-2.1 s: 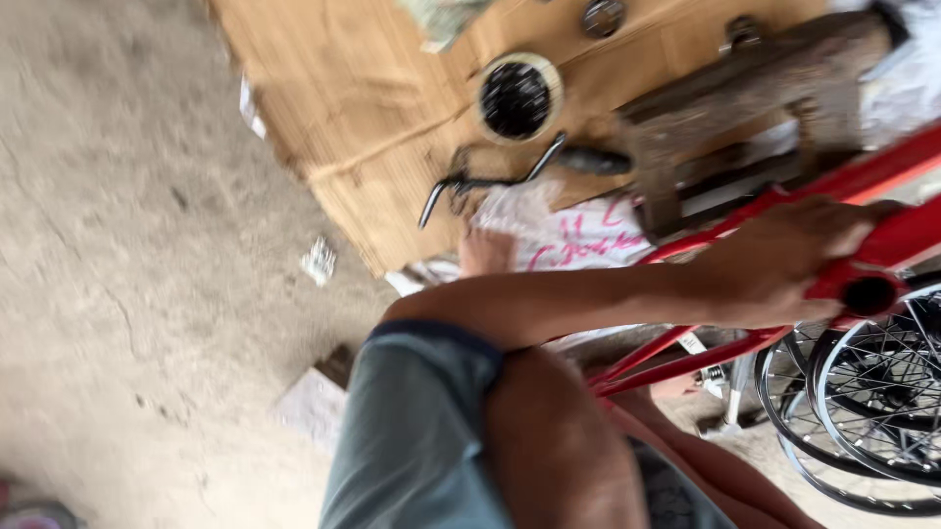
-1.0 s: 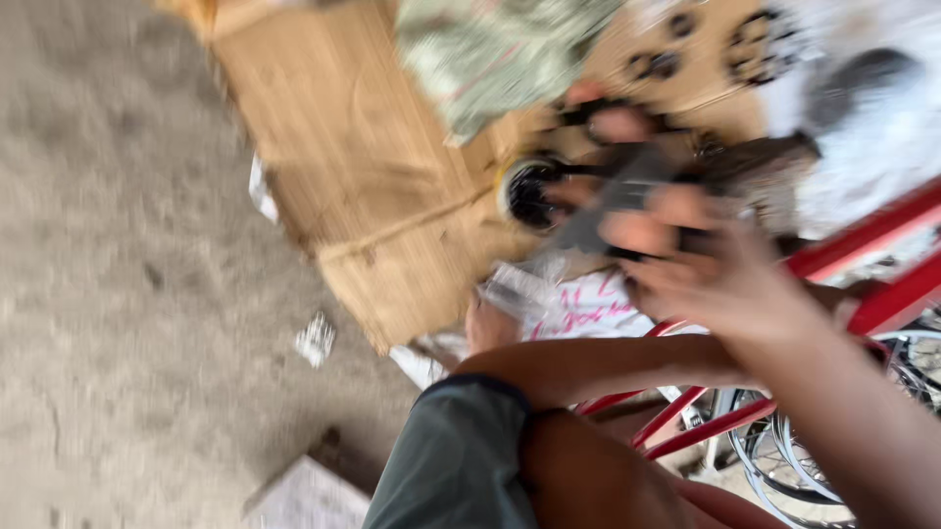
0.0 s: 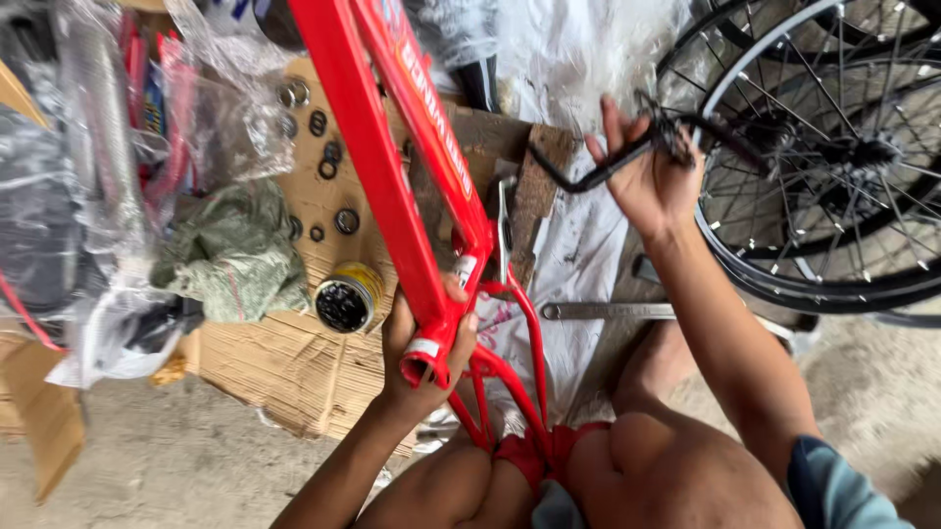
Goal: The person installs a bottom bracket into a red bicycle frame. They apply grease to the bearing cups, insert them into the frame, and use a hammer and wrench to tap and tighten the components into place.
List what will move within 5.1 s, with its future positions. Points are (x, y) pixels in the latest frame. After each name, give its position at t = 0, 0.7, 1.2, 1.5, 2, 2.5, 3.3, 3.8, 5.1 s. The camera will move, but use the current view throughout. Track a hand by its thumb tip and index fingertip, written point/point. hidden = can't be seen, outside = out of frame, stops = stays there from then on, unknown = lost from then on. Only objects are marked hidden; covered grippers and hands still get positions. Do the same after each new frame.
red bicycle frame: (419, 242) (401, 250) (382, 273) (379, 277) (376, 275) (404, 272) (405, 249) (338, 233) (444, 275)
black crank with chainring: (666, 137) (583, 202) (581, 203) (577, 207) (586, 220) stops
silver bearing cup: (293, 94) (293, 94) (293, 94) (293, 94) (293, 94) hidden hidden hidden (602, 208)
left hand: (472, 319)/(454, 296) (450, 328)/(425, 295) (436, 340)/(406, 303) (436, 339)/(407, 307) (435, 334)/(406, 303) (448, 330)/(406, 285) (449, 349)/(383, 263) (402, 356)/(336, 299) (407, 334)/(366, 259)
right hand: (674, 118)/(629, 109) (648, 237)/(649, 201) (605, 242)/(619, 212) (604, 239)/(623, 186) (591, 223)/(625, 154) (572, 175)/(575, 119) (381, 16)/(394, 22) (336, 76)/(352, 77) (604, 229)/(619, 207)

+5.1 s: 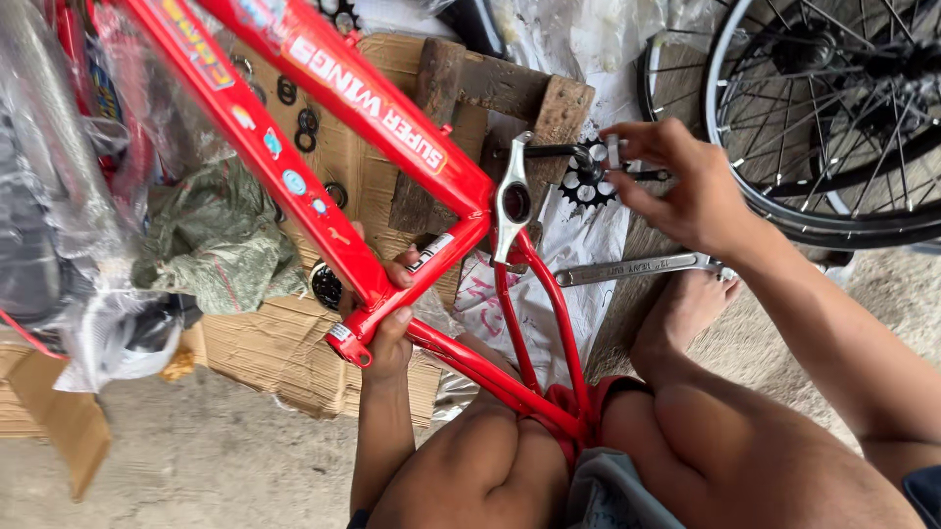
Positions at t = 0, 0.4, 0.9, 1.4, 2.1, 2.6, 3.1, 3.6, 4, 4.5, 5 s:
silver bearing cup: (613, 151) (599, 167) (517, 201) (512, 199) stops
right hand: (614, 175)/(630, 148) (587, 195)/(586, 144) (530, 225)/(532, 190) (525, 225)/(527, 197) (526, 226)/(522, 198) (522, 232)/(519, 193) (523, 246)/(524, 201) (520, 252)/(515, 209) (518, 249)/(514, 200) (526, 247)/(524, 190) (531, 252)/(529, 207)

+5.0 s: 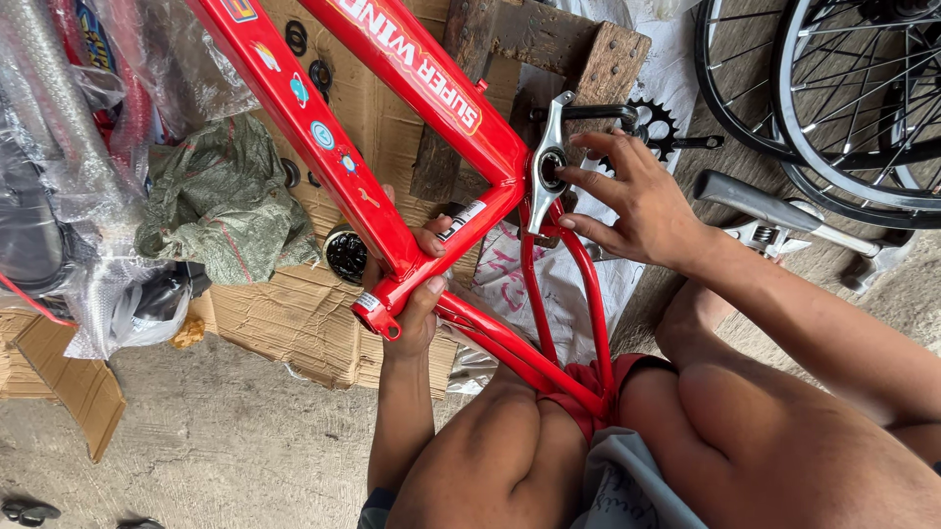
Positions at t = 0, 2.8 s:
red bicycle frame: (473, 219) (643, 229)
left hand: (441, 279)/(384, 198) (464, 125)/(447, 88)
right hand: (567, 224)/(566, 173) (745, 199)/(831, 83)

